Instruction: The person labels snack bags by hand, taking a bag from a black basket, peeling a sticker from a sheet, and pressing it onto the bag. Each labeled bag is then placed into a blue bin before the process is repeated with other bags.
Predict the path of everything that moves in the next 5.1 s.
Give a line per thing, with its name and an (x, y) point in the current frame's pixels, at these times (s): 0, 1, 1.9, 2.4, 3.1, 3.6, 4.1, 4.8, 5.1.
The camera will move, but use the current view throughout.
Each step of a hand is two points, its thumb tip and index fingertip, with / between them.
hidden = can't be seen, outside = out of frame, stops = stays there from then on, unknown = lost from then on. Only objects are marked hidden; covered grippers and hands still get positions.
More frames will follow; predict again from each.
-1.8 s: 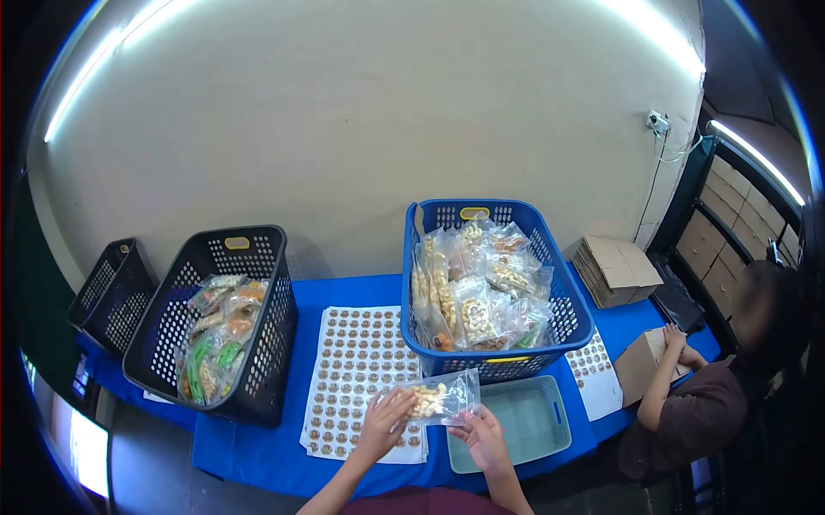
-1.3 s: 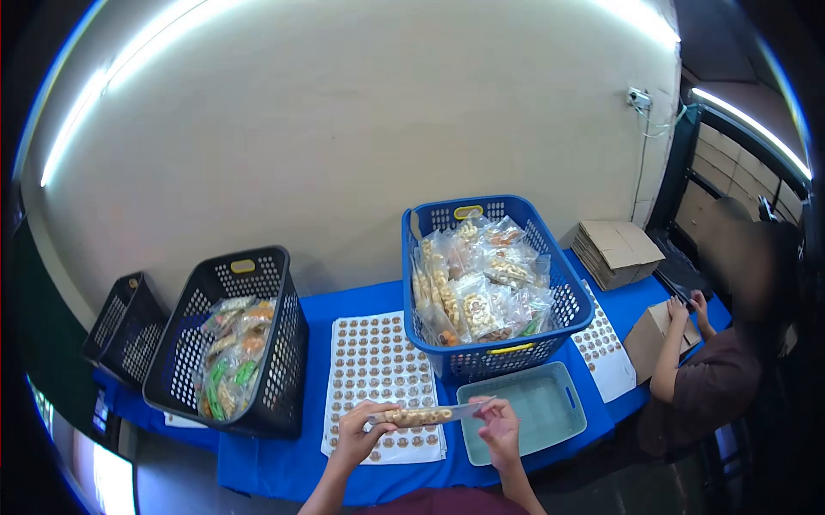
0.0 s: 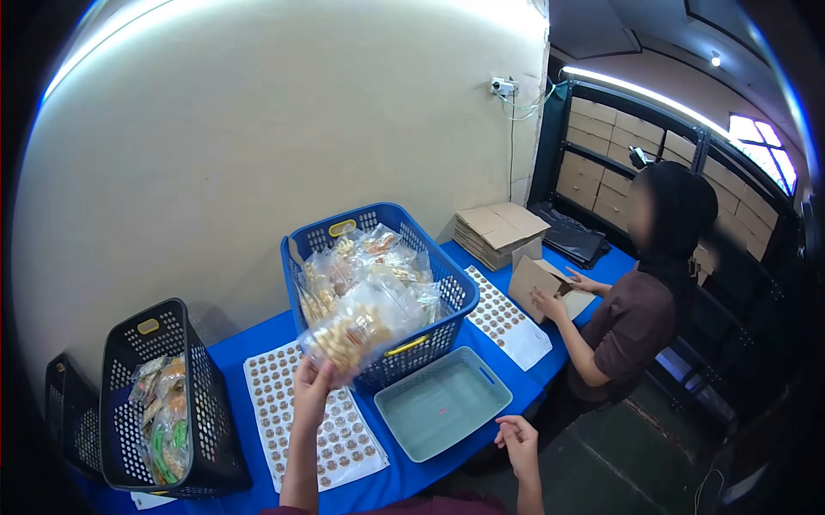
clear bag of white oblong snacks: (152, 367) (152, 367) (152, 367) (148, 367) (158, 371) (239, 463) (136, 467) (135, 480) (138, 477)
left hand: (329, 362)/(328, 346) (124, 444)/(112, 429) (159, 381)/(159, 377) (163, 383)/(161, 376) (149, 395)/(148, 381) (223, 495)/(222, 467) (136, 476)/(137, 465) (134, 487)/(133, 474) (137, 485)/(138, 474)
right hand: (503, 424)/(497, 423) (328, 434)/(331, 412) (295, 481)/(296, 469) (310, 493)/(316, 487) (264, 472)/(261, 467) (255, 484)/(254, 473) (315, 477)/(318, 470) (321, 488)/(320, 479) (325, 488)/(324, 479)

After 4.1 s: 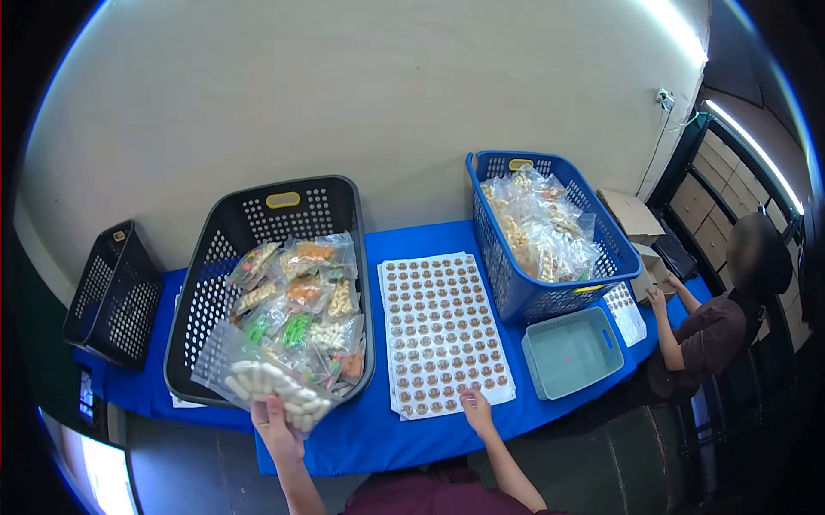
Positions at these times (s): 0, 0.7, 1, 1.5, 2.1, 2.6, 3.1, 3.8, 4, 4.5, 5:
clear bag of white oblong snacks: (264, 380) (254, 398) (263, 395) (270, 392) (306, 379) (441, 339) (535, 331) (543, 342) stops
round brown sticker: hidden (452, 404) (452, 404) (451, 405) (447, 407) (517, 353) (541, 342) stops
left hand: (270, 396)/(270, 376) (256, 412)/(253, 390) (266, 409)/(266, 389) (275, 407)/(273, 388) (313, 394)/(308, 374) (450, 357)/(443, 340) (520, 344)/(519, 339) (526, 352)/(524, 349) (527, 354)/(523, 347) (536, 355)/(524, 341) (537, 360)/(522, 346)
right hand: (460, 399)/(463, 392) (448, 412)/(453, 402) (448, 412)/(453, 403) (449, 413)/(453, 401) (452, 411)/(455, 408) (523, 355)/(521, 348) (552, 343)/(551, 335) (552, 347)/(554, 332) (550, 345)/(553, 329) stops

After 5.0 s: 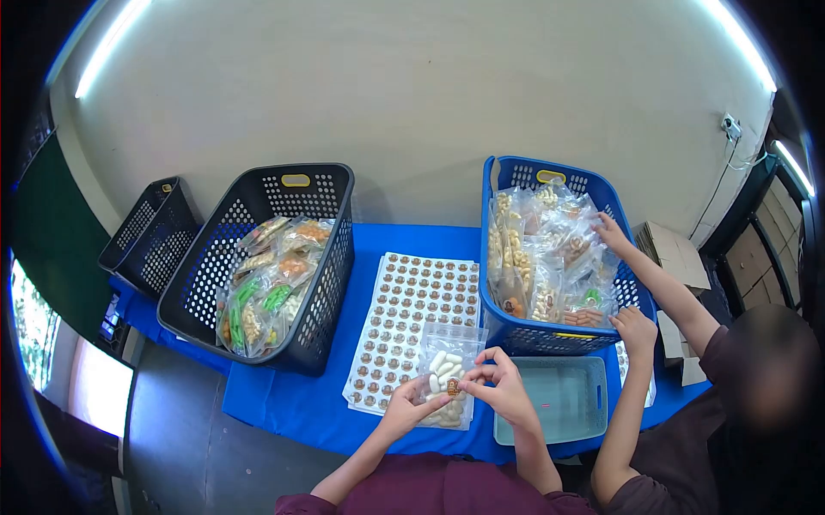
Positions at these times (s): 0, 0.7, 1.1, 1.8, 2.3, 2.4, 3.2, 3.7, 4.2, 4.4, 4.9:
clear bag of white oblong snacks: (450, 377) (443, 376) (443, 373) (457, 372) (450, 365) (448, 367) (456, 384) (451, 404) (374, 416) (373, 423) (425, 443)
round brown sticker: (454, 386) (441, 384) (443, 382) (454, 384) (447, 375) (446, 375) (452, 393) (447, 414) (375, 424) (372, 432) hidden
left hand: (447, 400)/(444, 378) (440, 398)/(439, 379) (438, 392)/(438, 376) (449, 397)/(450, 375) (437, 377)/(446, 369) (432, 379)/(442, 374) (446, 390)/(449, 388) (440, 426)/(442, 417) (374, 427)/(375, 428) (363, 440)/(370, 431) (399, 479)/(395, 463)
right hand: (463, 385)/(478, 365) (454, 383)/(470, 364) (451, 381)/(473, 361) (460, 371)/(468, 366) (455, 379)/(464, 360) (455, 380)/(463, 361) (463, 390)/(464, 379) (457, 407)/(456, 402) (384, 439)/(388, 423) (380, 445)/(383, 430) (426, 453)/(428, 444)

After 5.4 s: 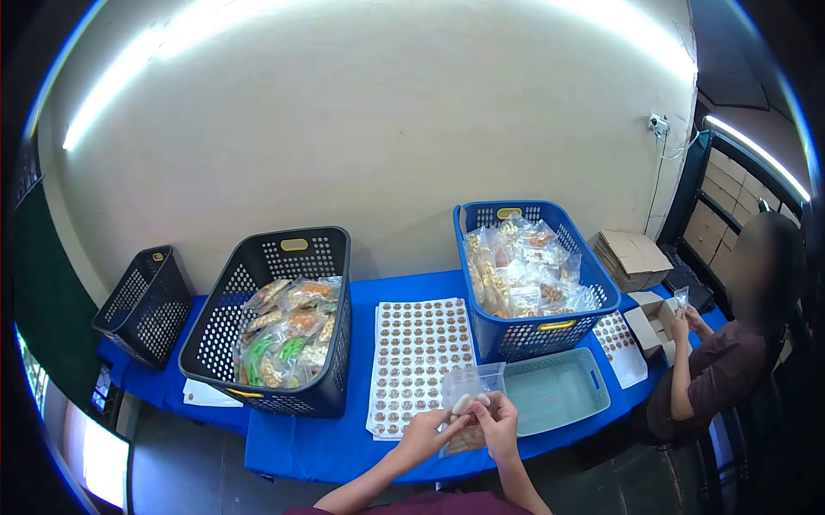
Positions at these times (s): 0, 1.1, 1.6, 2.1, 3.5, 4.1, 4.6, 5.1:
clear bag of white oblong snacks: (469, 407) (456, 387) (477, 389) (445, 380) (479, 371) (489, 386) (506, 391) (551, 292)
round brown sticker: hidden (457, 394) hidden hidden hidden (507, 386) (505, 386) hidden
left hand: (466, 421)/(457, 417) (447, 354)/(454, 360) (491, 367)/(494, 364) (433, 353)/(436, 356) (472, 338)/(470, 354) (497, 335)/(509, 345) (485, 368)/(489, 361) (380, 390)/(383, 384)
right hand: (476, 403)/(477, 401) (463, 404)/(470, 384) (499, 369)/(508, 367) (467, 392)/(476, 393) (497, 381)/(499, 382) (526, 405)/(510, 402) (536, 390)/(526, 391) (550, 303)/(557, 292)

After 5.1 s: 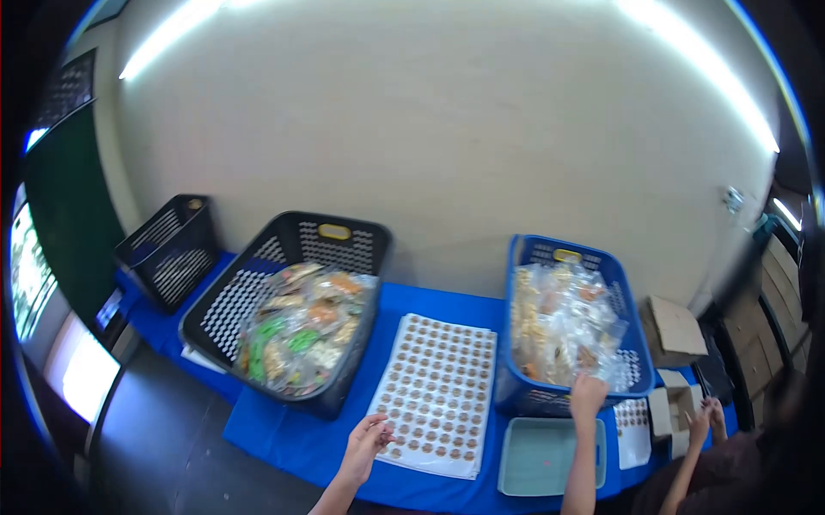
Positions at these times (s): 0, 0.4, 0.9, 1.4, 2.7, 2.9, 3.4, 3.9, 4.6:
clear bag of white oblong snacks: (589, 360) (562, 357) stops
clear bag of multicolored candies: hidden (300, 393) (300, 393) (300, 393) (357, 387) (412, 381) (292, 350) (280, 375) (283, 405)
left hand: (379, 424)/(385, 418) (269, 397)/(272, 393) (224, 323)/(228, 320) (297, 371)/(316, 352) (311, 371)/(324, 352) (362, 414)/(374, 373) (284, 364)/(294, 354) (271, 387)/(281, 376) (288, 423)/(286, 401)
right hand: (586, 374)/(596, 364) (589, 369)/(631, 346) (402, 458)/(409, 436) (396, 483)/(416, 468) (406, 433)/(398, 429) (409, 435)/(400, 431) (401, 463)/(412, 454) (394, 458)/(397, 446) (398, 458)/(399, 447)

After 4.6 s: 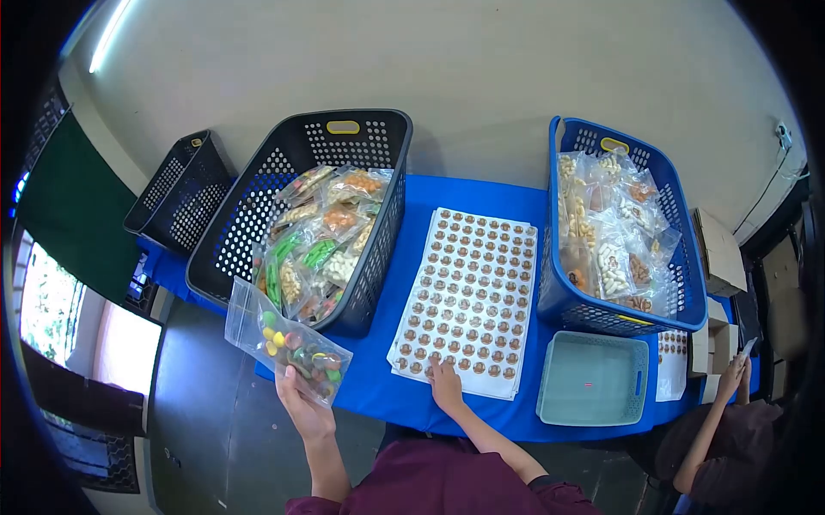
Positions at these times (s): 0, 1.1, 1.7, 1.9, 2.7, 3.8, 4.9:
clear bag of multicolored candies: (289, 344) (319, 350) (374, 343) (442, 346) (512, 349) (508, 350) (495, 336)
round brown sticker: hidden (439, 371) (475, 369) (510, 354) (512, 363) (507, 357) (519, 373)
left hand: (289, 369)/(288, 340) (321, 376)/(318, 347) (378, 369)/(378, 345) (431, 363)/(438, 350) (494, 359)/(498, 344) (491, 364)/(493, 344) (479, 345)/(483, 332)
right hand: (431, 378)/(432, 365) (435, 378)/(436, 376) (482, 361)/(476, 366) (514, 354)/(515, 350) (524, 362)/(534, 346) (517, 367)/(531, 353) (528, 377)/(528, 374)

